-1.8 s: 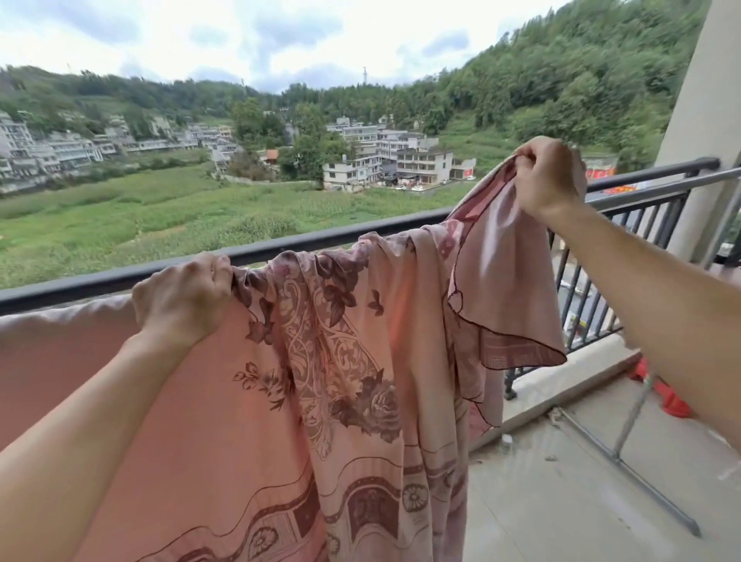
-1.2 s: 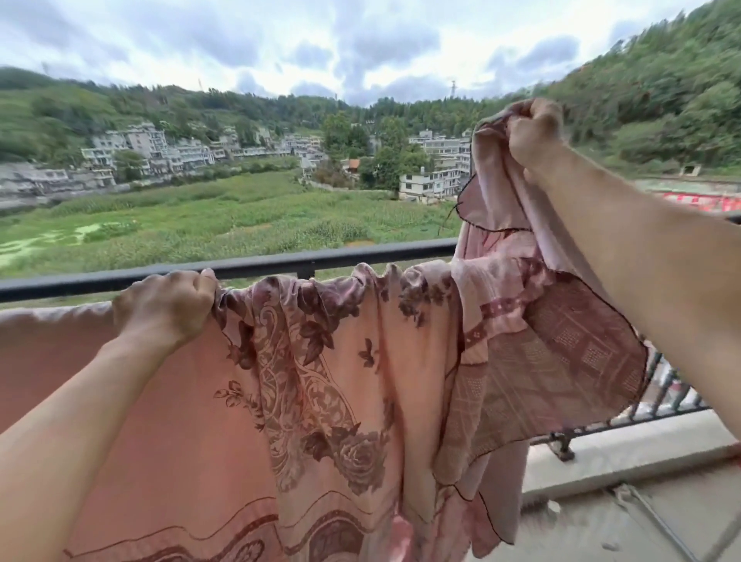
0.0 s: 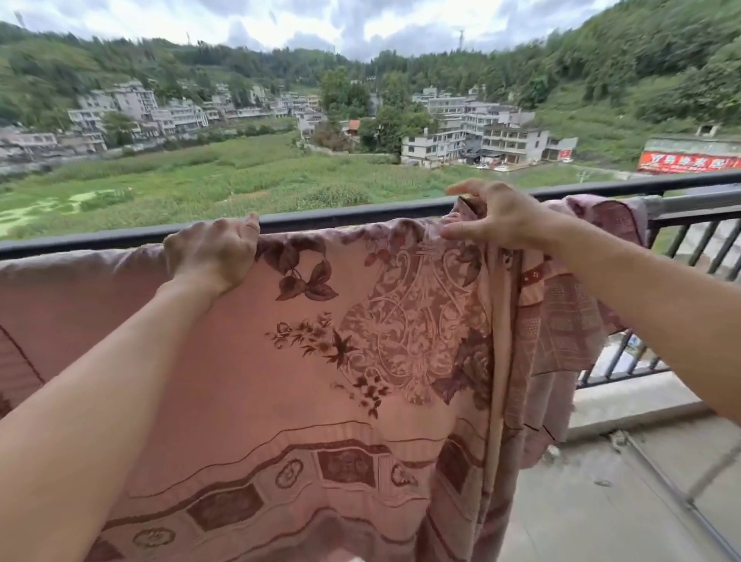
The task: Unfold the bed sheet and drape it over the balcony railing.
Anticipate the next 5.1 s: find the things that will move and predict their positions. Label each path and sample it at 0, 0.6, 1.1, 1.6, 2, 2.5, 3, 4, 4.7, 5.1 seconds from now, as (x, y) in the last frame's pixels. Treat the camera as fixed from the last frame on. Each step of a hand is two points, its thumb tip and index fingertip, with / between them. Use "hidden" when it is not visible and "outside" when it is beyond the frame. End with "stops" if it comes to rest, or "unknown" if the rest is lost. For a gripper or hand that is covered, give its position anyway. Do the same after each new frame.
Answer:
pink floral bed sheet: (318, 382) (398, 337) (379, 332) (373, 346) (349, 345) (358, 339) (364, 323) (423, 311) (335, 355) (298, 376)
left hand: (252, 210)/(240, 243) (434, 186)/(415, 206) (401, 184)/(383, 214) (379, 188)/(359, 223) (376, 183)/(358, 223) (391, 180)/(372, 211) (410, 174)/(386, 196) (463, 175)/(447, 193) (354, 198)/(340, 220) (322, 201)/(309, 224)
right hand: (441, 231)/(445, 196) (562, 188)/(560, 198) (490, 173)/(487, 173) (480, 220)/(479, 197) (590, 65)/(591, 74) (463, 225)/(491, 218) (556, 114)/(557, 122) (555, 201)/(567, 220) (461, 163)/(461, 173) (427, 188)/(425, 192)

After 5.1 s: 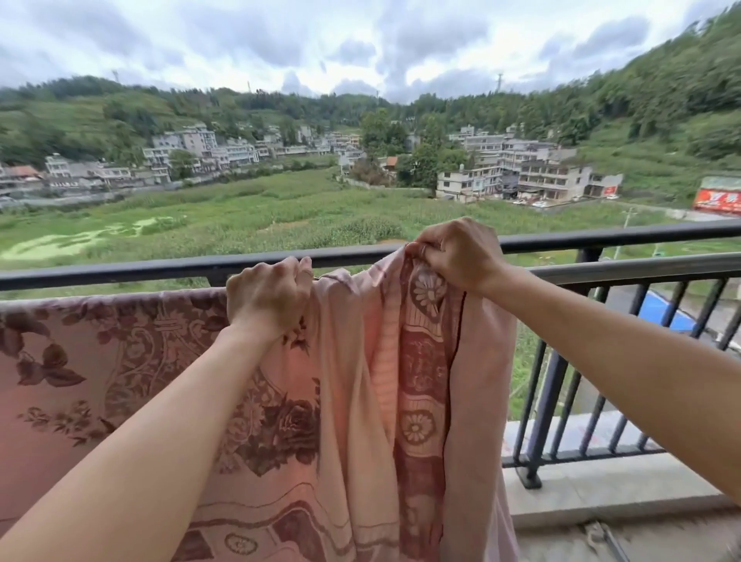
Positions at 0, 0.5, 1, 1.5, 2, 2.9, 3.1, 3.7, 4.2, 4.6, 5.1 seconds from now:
pink floral bed sheet: (266, 429) (232, 426) (235, 428) (288, 418) (375, 395) (345, 393) (344, 395) (348, 386) (418, 382) (424, 375) (387, 407)
left hand: (305, 254)/(297, 274) (292, 249)/(281, 274) (298, 240)/(287, 266) (330, 248)/(323, 264) (459, 246)/(443, 262) (415, 249)/(396, 249) (408, 245)/(390, 232) (420, 242)/(395, 251) (540, 248)/(523, 250) (509, 234)/(478, 243) (467, 234)/(455, 249)
right hand: (412, 244)/(412, 247) (356, 262)/(371, 266) (474, 172)/(468, 185) (525, 253)/(546, 260) (576, 196)/(582, 215) (496, 247)/(493, 247) (580, 221)/(590, 238) (555, 217)/(577, 248) (640, 237)/(675, 241) (652, 188)/(661, 197) (568, 254)/(581, 248)

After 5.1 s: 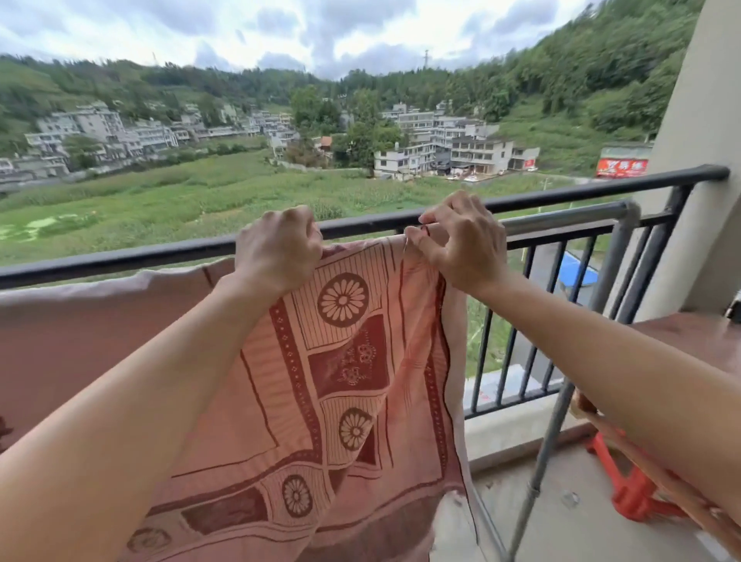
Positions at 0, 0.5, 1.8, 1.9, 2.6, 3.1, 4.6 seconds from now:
pink floral bed sheet: (237, 406) (190, 457) (106, 480) (97, 473) (145, 422) (142, 425) (234, 492)
left hand: (312, 215)/(305, 232) (299, 231)/(280, 267) (227, 303)/(215, 232) (221, 301)/(211, 228) (235, 241)/(216, 217) (238, 244)/(214, 215) (372, 267)/(355, 260)
right hand: (412, 228)/(429, 221) (406, 234)/(425, 230) (432, 254)/(455, 252) (409, 203)/(447, 213) (420, 184)/(433, 185) (390, 188)/(397, 197) (566, 223)/(558, 230)

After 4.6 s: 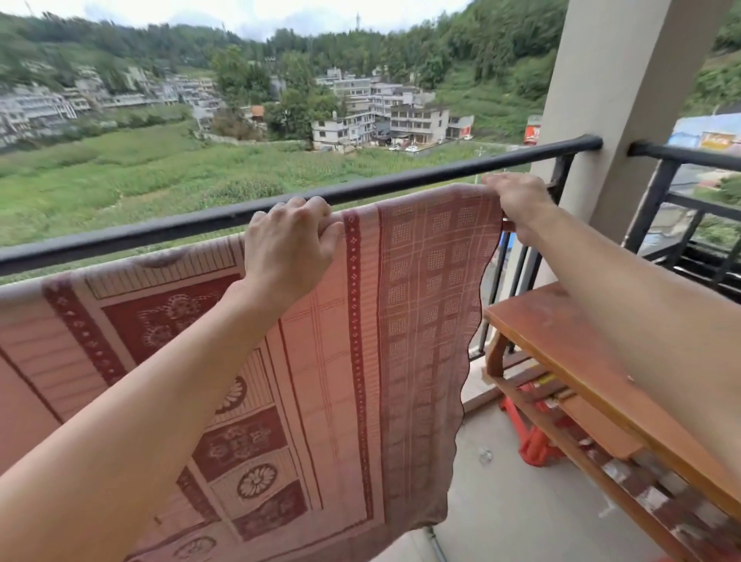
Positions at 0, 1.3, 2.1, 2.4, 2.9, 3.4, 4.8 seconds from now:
pink floral bed sheet: (243, 406) outside outside outside outside outside hidden
left hand: (339, 214)/(324, 211) outside unknown
right hand: (482, 176)/(478, 182) (166, 317)/(171, 303) unknown

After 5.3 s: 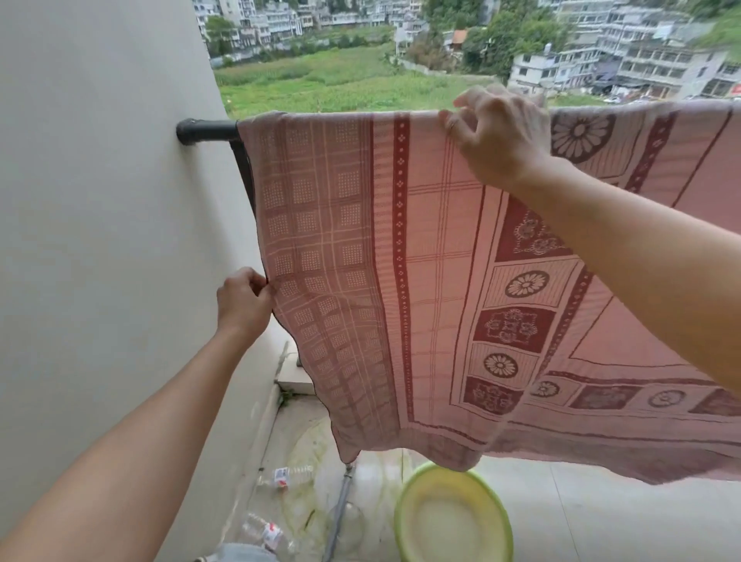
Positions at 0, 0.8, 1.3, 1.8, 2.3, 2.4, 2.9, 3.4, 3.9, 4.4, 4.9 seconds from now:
pink floral bed sheet: (521, 295) (530, 297) (512, 299) (521, 299) (660, 270) (660, 270) (660, 270) (660, 270) (660, 270) (660, 270) outside
left hand: (273, 286)/(269, 293) (246, 196)/(249, 210) (199, 118)/(194, 128) (199, 135)/(195, 131) (509, 284)/(509, 280) (581, 330)/(575, 321) outside outside outside outside outside
right hand: (443, 105)/(461, 100) (463, 86)/(478, 75) (462, 113)/(476, 119) (443, 113)/(471, 132) (640, 318)/(640, 288) outside/(740, 361) outside outside outside outside outside

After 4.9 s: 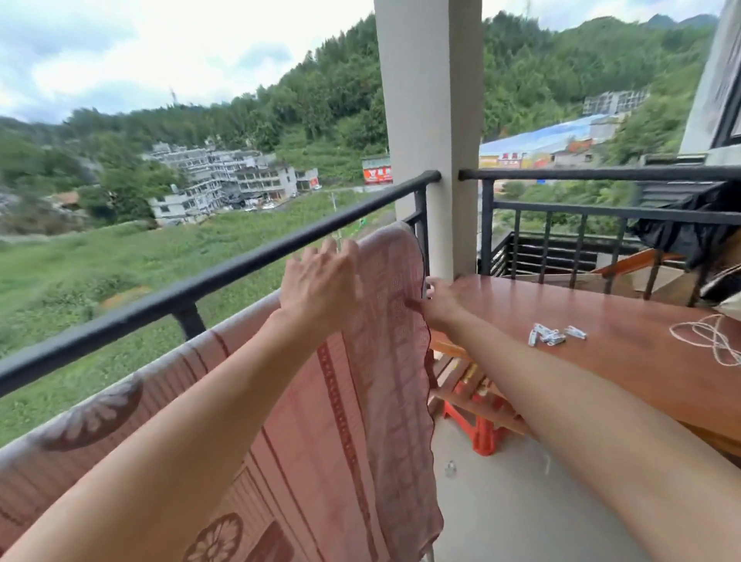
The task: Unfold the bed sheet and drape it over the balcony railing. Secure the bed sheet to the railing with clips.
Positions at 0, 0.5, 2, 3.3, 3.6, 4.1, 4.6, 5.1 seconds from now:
pink floral bed sheet: (289, 429) (298, 449) (378, 337) (378, 337) (378, 337) (378, 337) (362, 378) (361, 366)
pale blue-white clothes clip: (533, 337) (533, 337) (533, 337) (533, 345) (516, 339) (453, 347) (435, 350) (426, 346)
left hand: (355, 268)/(349, 253) (367, 263)/(354, 252) (515, 343)/(509, 343) (486, 358)/(478, 363) (472, 354)/(467, 361) (450, 322)/(438, 315) (411, 308)/(401, 301) (408, 313)/(400, 320)
right hand: (400, 304)/(412, 293) (441, 328)/(447, 339) (565, 364)/(567, 364) (542, 331)/(538, 335) (521, 333)/(524, 335) (461, 343)/(455, 337) (447, 343)/(437, 342) (438, 341)/(430, 334)

